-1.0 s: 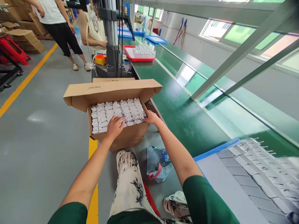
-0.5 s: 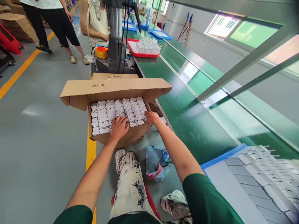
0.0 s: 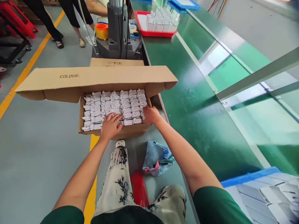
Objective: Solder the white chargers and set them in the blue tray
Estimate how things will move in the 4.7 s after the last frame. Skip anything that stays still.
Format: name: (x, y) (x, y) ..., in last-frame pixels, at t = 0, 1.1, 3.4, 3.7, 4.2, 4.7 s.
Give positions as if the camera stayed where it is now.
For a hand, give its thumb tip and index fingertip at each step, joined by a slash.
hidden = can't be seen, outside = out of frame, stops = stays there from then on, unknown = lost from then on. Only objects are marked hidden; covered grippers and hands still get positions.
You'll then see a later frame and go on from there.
left hand: (120, 122)/(122, 117) (120, 128)/(122, 123) (139, 148)/(135, 145) (100, 132)/(101, 131) (110, 135)/(113, 130) (124, 126)/(127, 123)
right hand: (144, 120)/(144, 111) (143, 122)/(143, 114) outside (168, 139)/(165, 128) (136, 123)/(136, 118) (136, 122)/(137, 119)

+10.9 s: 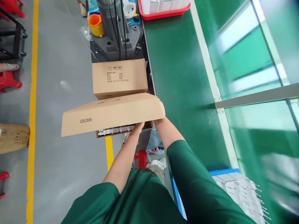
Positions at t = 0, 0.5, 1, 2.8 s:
bunch of white chargers: hidden hidden (145, 133) outside
left hand: (148, 117)/(147, 119) (142, 115)/(143, 115) (143, 138)/(139, 135) outside

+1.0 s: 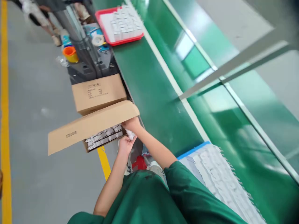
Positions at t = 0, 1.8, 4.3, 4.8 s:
bunch of white chargers: (130, 134) outside hidden hidden
left hand: (130, 138)/(126, 137) outside (129, 123)/(126, 122) (127, 123)/(129, 123)
right hand: (120, 121)/(121, 117) outside unknown

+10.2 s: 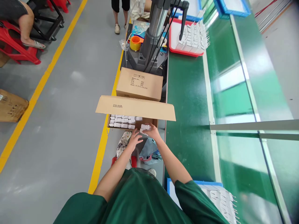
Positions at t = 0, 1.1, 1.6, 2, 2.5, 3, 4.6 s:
bunch of white chargers: (145, 127) (128, 147) (139, 157) (152, 170) (175, 192) outside outside
bunch of white chargers: (139, 118) (138, 120) (141, 120) (144, 122) (213, 208) outside outside
left hand: (141, 137)/(140, 130) (130, 151)/(130, 142) unknown
right hand: (143, 130)/(145, 125) (136, 119)/(138, 117) (139, 119)/(141, 117) (140, 122)/(143, 117) (181, 191)/(197, 181) outside outside

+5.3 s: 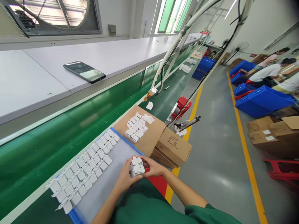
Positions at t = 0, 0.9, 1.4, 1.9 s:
bunch of white chargers: (137, 166) (149, 121) (148, 120) (147, 119)
left hand: (141, 175)/(135, 156) (120, 178)/(116, 171) (116, 181)/(113, 174) (115, 180)/(112, 175)
right hand: (141, 177)/(136, 157) (149, 125)/(149, 123) (142, 125)/(143, 123) (137, 126)/(138, 123)

